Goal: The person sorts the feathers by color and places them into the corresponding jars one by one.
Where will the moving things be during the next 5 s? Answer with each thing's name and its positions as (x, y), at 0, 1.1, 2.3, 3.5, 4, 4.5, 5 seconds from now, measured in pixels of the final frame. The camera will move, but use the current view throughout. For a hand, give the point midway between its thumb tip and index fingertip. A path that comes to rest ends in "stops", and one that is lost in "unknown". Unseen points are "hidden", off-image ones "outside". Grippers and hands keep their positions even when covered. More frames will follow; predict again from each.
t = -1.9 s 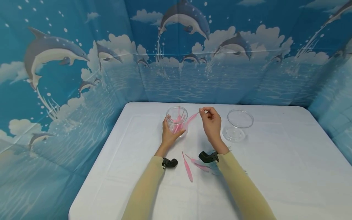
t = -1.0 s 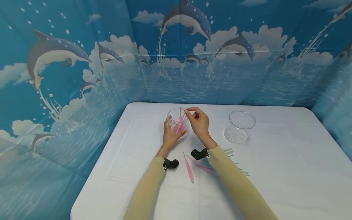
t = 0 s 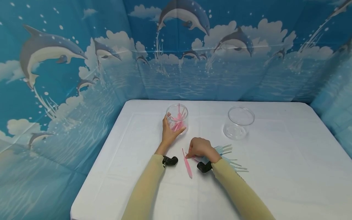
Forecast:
pink feather: (197, 161) (193, 146) (178, 118) hidden hidden hidden hidden
pink feather: (188, 166) (188, 166) (188, 166) (188, 166) (189, 164) (194, 162) (194, 160)
right hand: (194, 157) (194, 131) (185, 103) (190, 149) (189, 152) (189, 154) (189, 156)

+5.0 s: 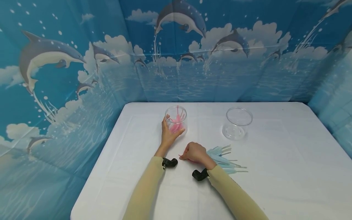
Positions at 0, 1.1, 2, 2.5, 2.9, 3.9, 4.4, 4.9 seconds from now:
pink feather: (193, 161) (190, 141) (178, 118) (178, 123) hidden hidden hidden hidden
right hand: (188, 158) (191, 124) (185, 105) (189, 107) (202, 104) (250, 115) (244, 122) (243, 123)

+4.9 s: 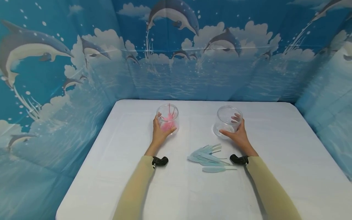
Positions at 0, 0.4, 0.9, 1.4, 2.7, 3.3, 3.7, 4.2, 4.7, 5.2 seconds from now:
light blue feather: (203, 150) (203, 150) (203, 150) hidden (203, 149) (205, 145) (217, 121) (225, 114) (224, 123) (224, 123)
left hand: (172, 120) (167, 119) (202, 133) (221, 145) (221, 143) (223, 138) (226, 111) (229, 99) (217, 119) (214, 149)

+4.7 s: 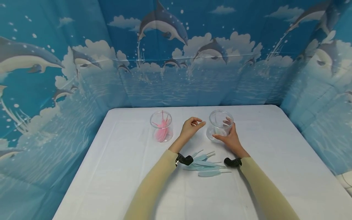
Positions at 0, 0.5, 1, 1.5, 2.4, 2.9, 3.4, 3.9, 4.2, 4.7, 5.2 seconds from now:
light blue feather: (200, 158) (200, 158) (200, 158) (198, 158) (196, 160) (200, 149) (215, 118) (218, 127) hidden hidden hidden
left hand: (209, 123) (207, 152) (208, 155) (207, 154) (207, 155) (211, 136) (216, 104) (217, 112) (213, 125) (214, 153) (211, 150)

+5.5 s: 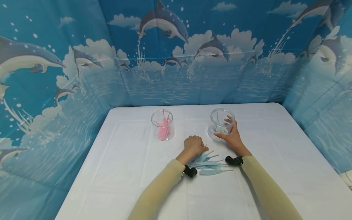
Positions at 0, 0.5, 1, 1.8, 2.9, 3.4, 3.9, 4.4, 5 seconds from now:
light blue feather: (197, 156) (198, 157) (201, 150) (218, 110) hidden hidden hidden hidden hidden
light blue feather: (202, 158) (202, 158) (202, 158) (202, 158) hidden hidden (204, 158) (207, 141) (219, 112)
left hand: (211, 149) (211, 149) (213, 137) (218, 99) (216, 158) (216, 158) (217, 152) (220, 124) (219, 98)

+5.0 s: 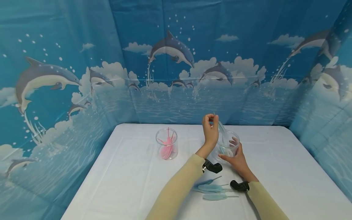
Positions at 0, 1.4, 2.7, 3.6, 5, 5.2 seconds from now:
light blue feather: (208, 182) hidden (211, 167) (225, 139) hidden hidden
left hand: (222, 117) (224, 181) (226, 155) (232, 126) (232, 189) (231, 190)

